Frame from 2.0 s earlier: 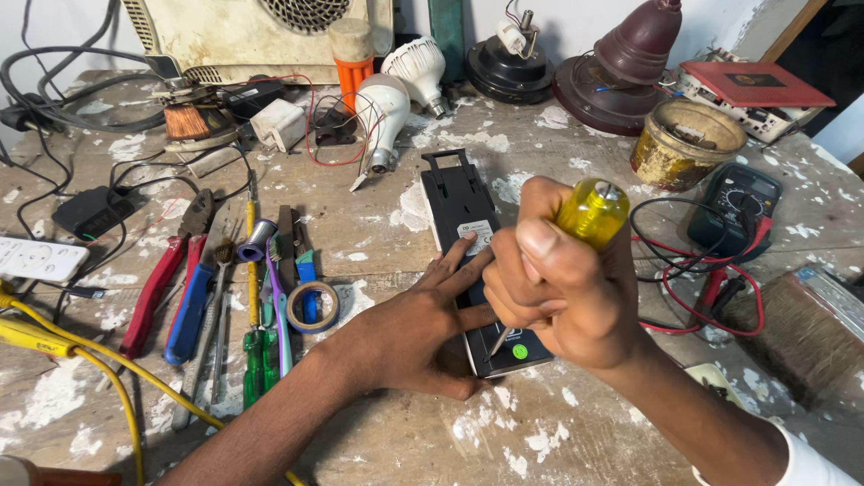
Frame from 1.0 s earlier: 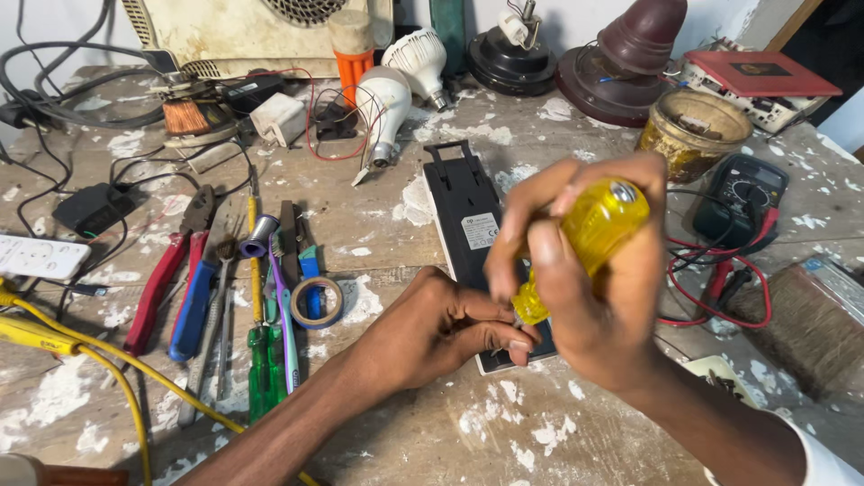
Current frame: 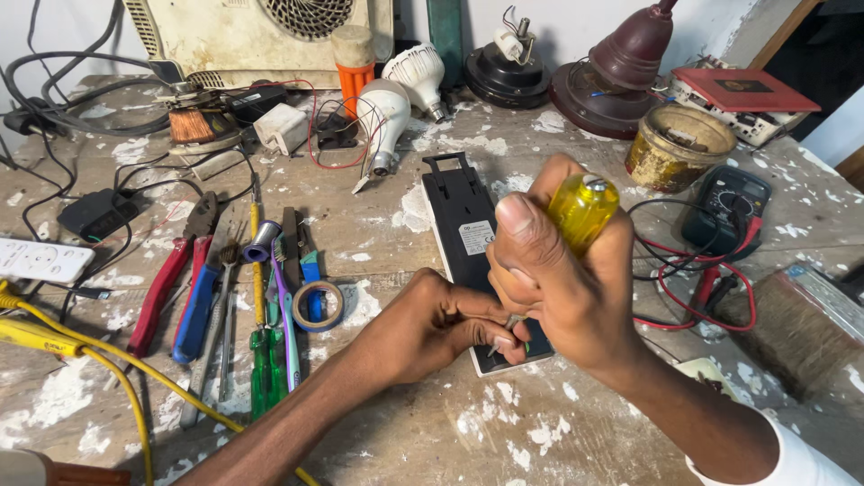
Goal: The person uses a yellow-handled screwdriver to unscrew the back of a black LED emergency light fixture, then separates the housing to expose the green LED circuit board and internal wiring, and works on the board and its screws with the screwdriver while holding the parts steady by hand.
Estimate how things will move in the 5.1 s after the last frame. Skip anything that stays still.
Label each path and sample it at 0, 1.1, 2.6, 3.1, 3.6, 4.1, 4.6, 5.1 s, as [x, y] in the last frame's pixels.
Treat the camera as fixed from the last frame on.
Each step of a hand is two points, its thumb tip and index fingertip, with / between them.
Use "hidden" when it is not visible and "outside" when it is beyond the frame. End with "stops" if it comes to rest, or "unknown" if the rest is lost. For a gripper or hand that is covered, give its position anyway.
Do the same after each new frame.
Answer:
yellow-handled screwdriver: [576, 223] [581, 231] [553, 232] [550, 229] [524, 241] [523, 220] [508, 236] [536, 230]
left hand: [495, 334]/[520, 332] [496, 349]/[525, 345] [507, 346]/[514, 327] [506, 324]/[523, 312] [493, 315]/[505, 317] [495, 325]/[494, 323] [500, 318]/[533, 311] [509, 319]/[526, 316]
right hand: [512, 207]/[536, 230] [519, 204]/[548, 263] [596, 188]/[545, 220] [599, 171]/[541, 230] [519, 190]/[519, 123] [484, 223]/[488, 154] [512, 225]/[520, 161] [508, 215]/[542, 157]

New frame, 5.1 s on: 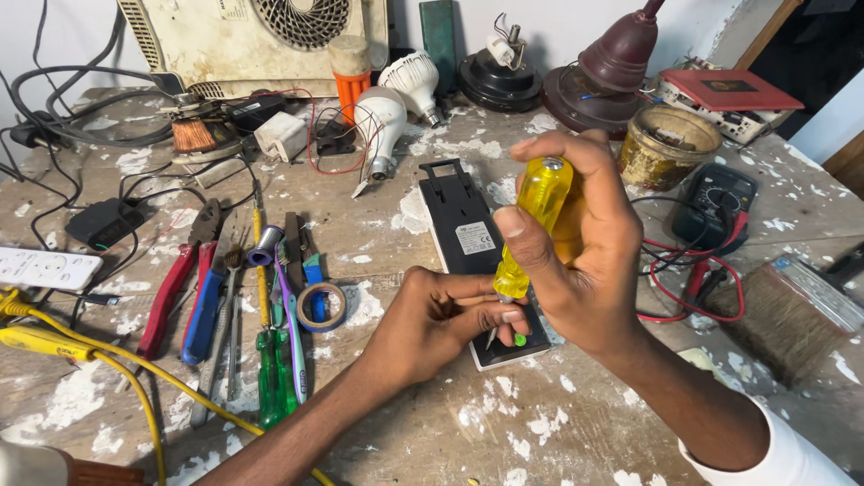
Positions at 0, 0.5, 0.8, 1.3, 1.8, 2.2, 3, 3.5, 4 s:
yellow-handled screwdriver: [531, 227] [526, 231] [523, 229] [530, 236] [514, 234] [553, 239] [538, 242] [542, 249] [535, 241]
left hand: [507, 315]/[523, 312] [503, 309]/[529, 299] [496, 307]/[515, 297] [500, 308]/[518, 294] [493, 308]/[508, 296] [514, 319]/[510, 295] [507, 312]/[520, 296] [517, 321]/[527, 306] [509, 306]/[522, 298]
right hand: [503, 213]/[535, 158] [524, 228]/[538, 164] [521, 236]/[532, 168] [527, 223]/[529, 180] [527, 224]/[518, 170] [511, 237]/[555, 190] [525, 215]/[542, 172] [544, 207]/[541, 189] [532, 213]/[508, 169]

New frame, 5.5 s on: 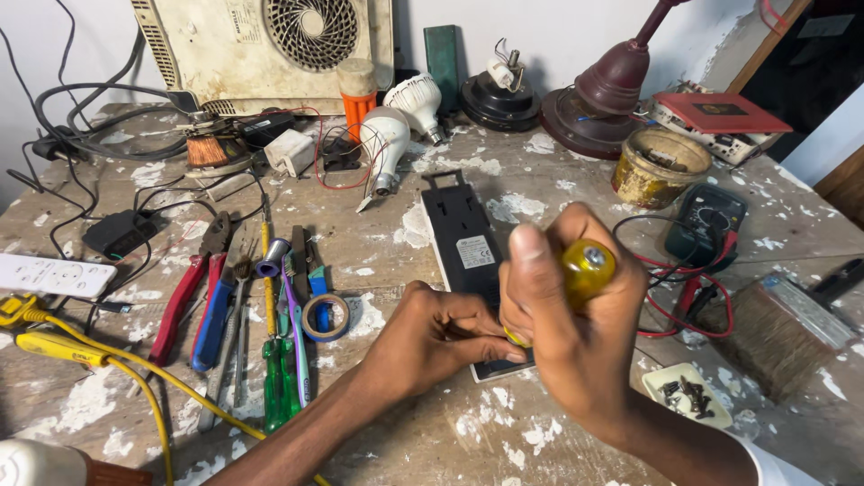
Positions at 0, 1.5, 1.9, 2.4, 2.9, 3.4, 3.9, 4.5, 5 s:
yellow-handled screwdriver: [578, 277] [577, 250] [590, 244] [635, 190] [486, 262] [464, 260] [465, 256] [492, 238] [520, 271]
black emergency light back housing: [473, 259] [473, 259] [473, 259] [477, 266] [478, 275] [460, 255] [463, 269] [470, 250] [466, 222]
white front cover with green LED board: hidden hidden hidden hidden [432, 243] [419, 228] [426, 226] [441, 245] [446, 223]
left hand: [508, 351]/[501, 340] [502, 353]/[511, 335] [498, 355]/[519, 337] [485, 392]/[517, 300] [486, 393]/[432, 258] [488, 376]/[435, 247] [480, 379]/[432, 249] [485, 348]/[424, 228] [462, 273]/[449, 243]
right hand: [523, 235]/[547, 280] [512, 241]/[537, 277] [532, 232]/[552, 259] [576, 160]/[594, 193] [464, 306]/[497, 257] [464, 304]/[489, 230] [457, 302]/[492, 253] [458, 273]/[497, 271] [461, 238]/[462, 244]

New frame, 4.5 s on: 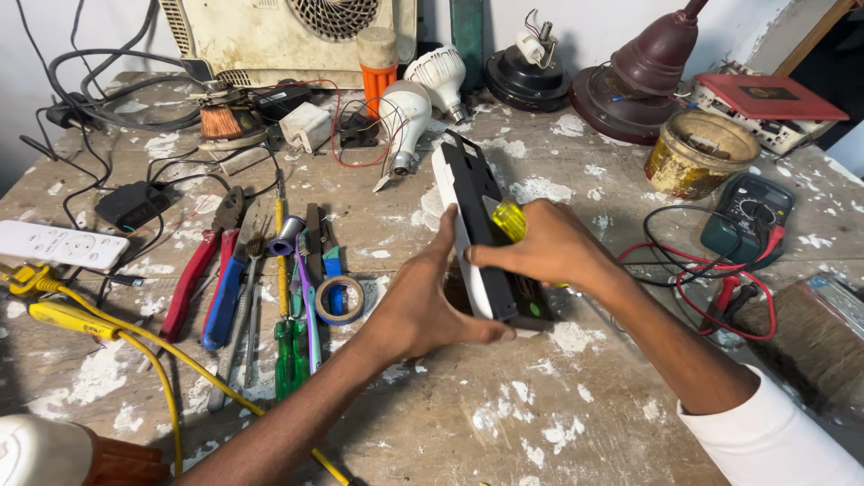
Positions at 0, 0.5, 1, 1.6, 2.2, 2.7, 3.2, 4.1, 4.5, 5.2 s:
yellow-handled screwdriver: [513, 224] [542, 260] [541, 262] [554, 246] [611, 263] [603, 265] [594, 262] stops
black emergency light back housing: [493, 236] [490, 206] [485, 209] [496, 201] [554, 243] [556, 232] [516, 215] [521, 217] [523, 219] [510, 243]
white front cover with green LED board: [459, 229] [465, 207] [458, 209] [469, 194] [545, 186] [546, 180] [487, 145] [451, 197] [453, 202] [447, 224]
left hand: [502, 338]/[442, 211] [481, 260]/[467, 227] [475, 272]/[485, 235] [494, 303]/[481, 221] [490, 326]/[485, 203] [486, 305]/[481, 195] [450, 257]/[451, 179] [406, 210]/[431, 219] [423, 238]/[435, 235] [433, 256]/[406, 209]
right hand: [476, 260]/[516, 258] [482, 223]/[481, 229] [475, 238]/[489, 240] [484, 253]/[496, 237] [561, 254]/[544, 241] [561, 243]/[536, 230] [541, 234]/[529, 222] [538, 224]/[552, 221] [540, 224]/[558, 223] [544, 230]/[563, 230]

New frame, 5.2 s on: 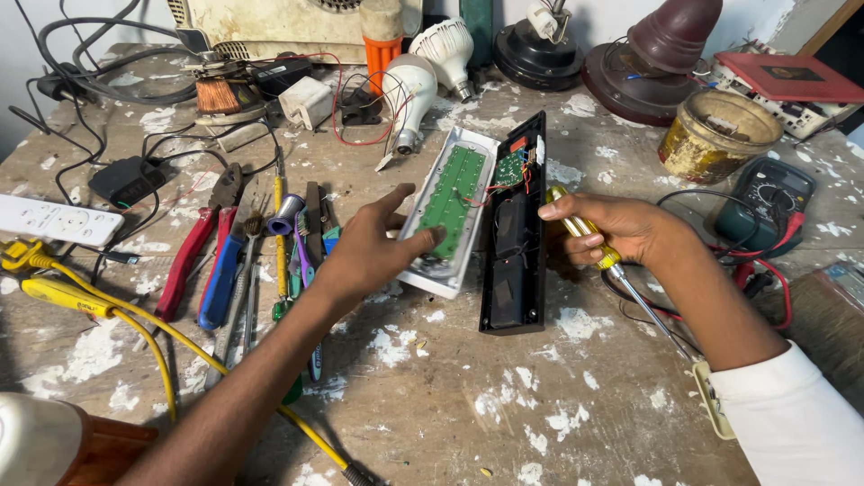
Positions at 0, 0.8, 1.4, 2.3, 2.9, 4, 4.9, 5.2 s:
yellow-handled screwdriver: [601, 250] [603, 247] [588, 250] [555, 270] [562, 257] [608, 198] [590, 186] [534, 203]
black emergency light back housing: [516, 227] [513, 242] [507, 249] [504, 252] [505, 253] [507, 252] [500, 273] [488, 309]
left hand: [436, 239]/[410, 190] [452, 304]/[423, 190] [464, 371]/[482, 248] [467, 376]/[481, 250] [465, 375]/[480, 250] [464, 371]/[480, 250] [468, 370]/[480, 253] [462, 371]/[478, 282]
right hand: [550, 215]/[570, 215] [539, 228]/[563, 235] [532, 287]/[574, 270] [543, 343]/[555, 269] [528, 307]/[560, 262] [631, 118]/[605, 176] [547, 153]/[546, 210] [458, 187]/[485, 244]

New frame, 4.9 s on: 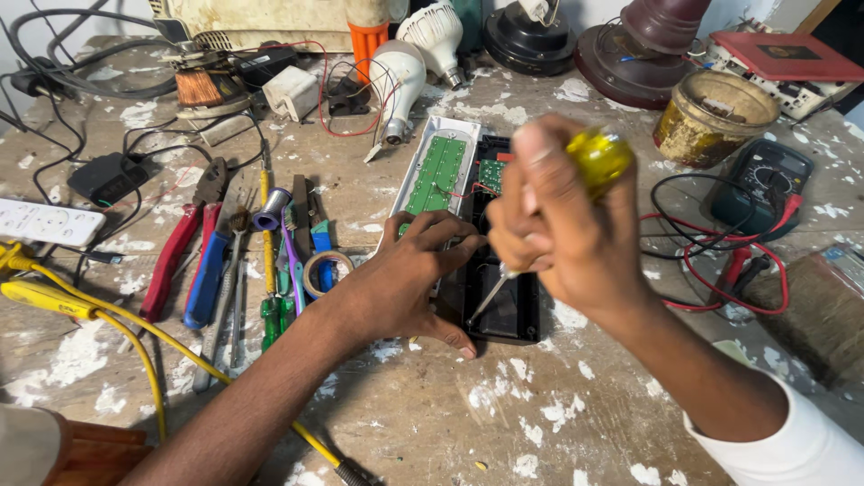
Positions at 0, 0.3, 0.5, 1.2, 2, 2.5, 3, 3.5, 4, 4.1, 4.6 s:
yellow-handled screwdriver: [581, 173] [523, 192] [525, 187] [626, 121] [552, 192] [558, 207] [571, 233] [569, 210] stops
black emergency light back housing: [494, 263] [483, 300] [496, 300] [509, 244] [496, 232] stops
left hand: [464, 362]/[474, 244] [458, 364]/[473, 273] [460, 353]/[472, 271] [452, 347]/[469, 278] [439, 327]/[451, 271] [454, 335]/[456, 277] [449, 332]/[454, 275] [450, 334]/[457, 272] [452, 333]/[457, 273] [452, 333]/[457, 274] [448, 334]/[450, 277]
right hand: [536, 139]/[537, 198] [446, 177]/[476, 236] [468, 164]/[489, 214] [572, 40]/[605, 112] [503, 211]/[515, 213] [517, 167]/[540, 144] [555, 209]/[551, 202] [540, 337]/[521, 327] [535, 344]/[521, 329] [533, 344]/[515, 326] [522, 347]/[524, 337]

